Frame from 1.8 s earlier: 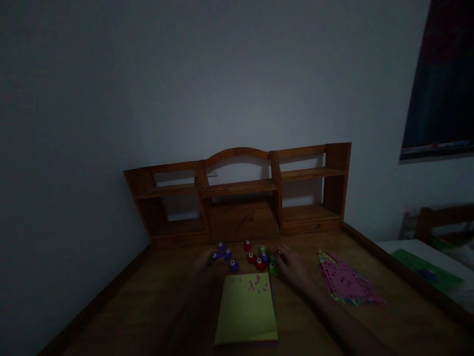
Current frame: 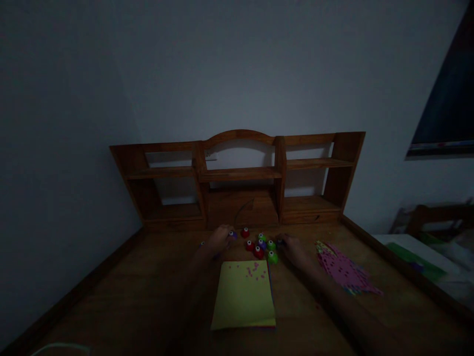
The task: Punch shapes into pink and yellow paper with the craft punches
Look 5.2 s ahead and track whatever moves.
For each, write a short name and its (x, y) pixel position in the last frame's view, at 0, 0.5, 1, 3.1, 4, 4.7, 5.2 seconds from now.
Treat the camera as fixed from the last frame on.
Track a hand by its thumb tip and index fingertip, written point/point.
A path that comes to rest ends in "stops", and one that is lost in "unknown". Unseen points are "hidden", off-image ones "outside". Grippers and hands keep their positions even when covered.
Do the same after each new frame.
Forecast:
stack of colored paper: (244, 293) (244, 293) (244, 293) (244, 293) (244, 293) (246, 286) (277, 254)
red craft punch: (250, 245) (250, 245) (245, 243) hidden (240, 238) stops
green craft punch: (261, 238) (261, 238) (261, 238) (268, 228) stops
green craft punch: (271, 245) (271, 245) (279, 241) hidden (282, 240) stops
left hand: (232, 238)/(236, 236) (240, 237)/(242, 230) (246, 245)/(250, 240) (268, 228)/(274, 226) (223, 283)/(227, 273) (228, 304)/(231, 303) (204, 285)/(215, 270)
right hand: (281, 245)/(275, 243) (283, 235)/(275, 229) (279, 243)/(271, 239) (275, 235)/(268, 230) (252, 242)/(248, 232) (251, 329)/(242, 303) unknown

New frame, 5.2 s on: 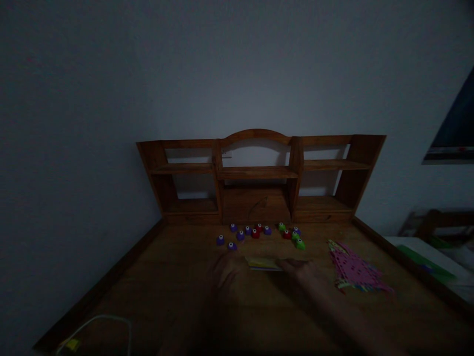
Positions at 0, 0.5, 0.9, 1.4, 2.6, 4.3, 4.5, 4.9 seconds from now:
stack of colored paper: (293, 250) (323, 223) (299, 233) (279, 228) (269, 238) (273, 238) (270, 226) (268, 227)
left hand: (229, 274)/(238, 261) (231, 253)/(232, 247) (233, 245)/(237, 245) (229, 244)/(234, 246) (228, 244)/(232, 245) (224, 243)/(227, 242) stops

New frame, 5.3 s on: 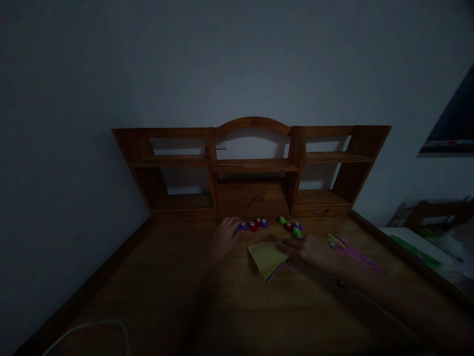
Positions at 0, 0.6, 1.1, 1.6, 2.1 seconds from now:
stack of colored paper: (269, 258) (284, 255) (298, 225) (304, 230) (309, 232)
red craft punch: (253, 226) (251, 212) (250, 226) (249, 240) (252, 230)
left hand: (238, 231)/(244, 224) (251, 214)/(252, 214) unknown
right hand: (290, 252)/(275, 247) (317, 252)/(294, 241) (321, 226)/(311, 220) (329, 232)/(318, 224) (326, 236)/(320, 233)

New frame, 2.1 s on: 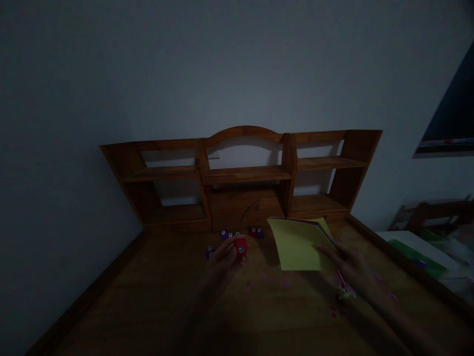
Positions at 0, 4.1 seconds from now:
stack of colored paper: (304, 243) (265, 304)
red craft punch: (241, 247) (251, 240)
right hand: (321, 248)/(315, 244) (282, 293)/(265, 276)

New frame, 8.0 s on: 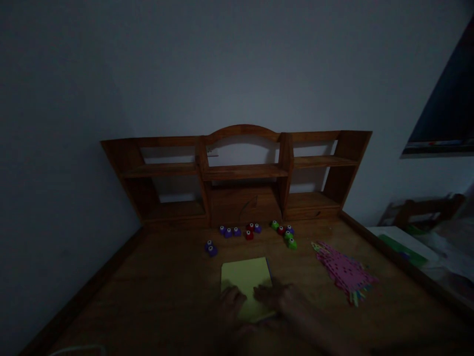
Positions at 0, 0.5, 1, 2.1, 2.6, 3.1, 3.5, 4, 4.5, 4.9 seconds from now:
stack of colored paper: (247, 287) (249, 293) (251, 293) (253, 294) (253, 297) (251, 294) (253, 296) (251, 294) stops
left hand: (251, 329)/(246, 301) (243, 296)/(241, 302) (250, 324)/(254, 307) (244, 298)/(251, 276) (241, 295)/(247, 271) (256, 329)/(253, 296) (251, 314)/(252, 298) (256, 329)/(249, 296) (254, 323)/(248, 297) (240, 300)/(238, 292)
right hand: (267, 321)/(253, 300) (291, 299)/(287, 273) (291, 304)/(286, 303) (294, 303)/(288, 306) (278, 334)/(272, 309) (278, 321)/(269, 304) (278, 309)/(270, 293) (283, 320)/(284, 320) (290, 329)/(280, 326) (293, 312)/(284, 311)

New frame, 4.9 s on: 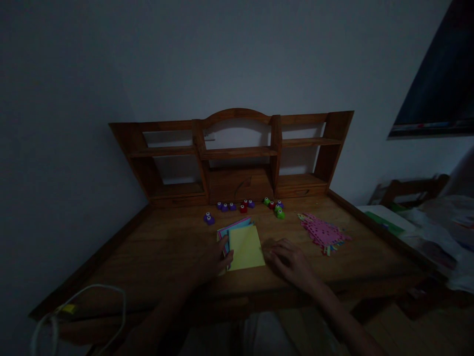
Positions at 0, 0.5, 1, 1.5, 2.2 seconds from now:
left hand: (233, 251)/(231, 248) (239, 257)/(235, 249) (244, 269)/(238, 251) (243, 269)/(239, 251) (240, 258)/(240, 248)
right hand: (274, 256)/(267, 256) (273, 255)/(269, 258) (273, 254)/(269, 258) (273, 254)/(270, 258) (268, 245)/(265, 254)

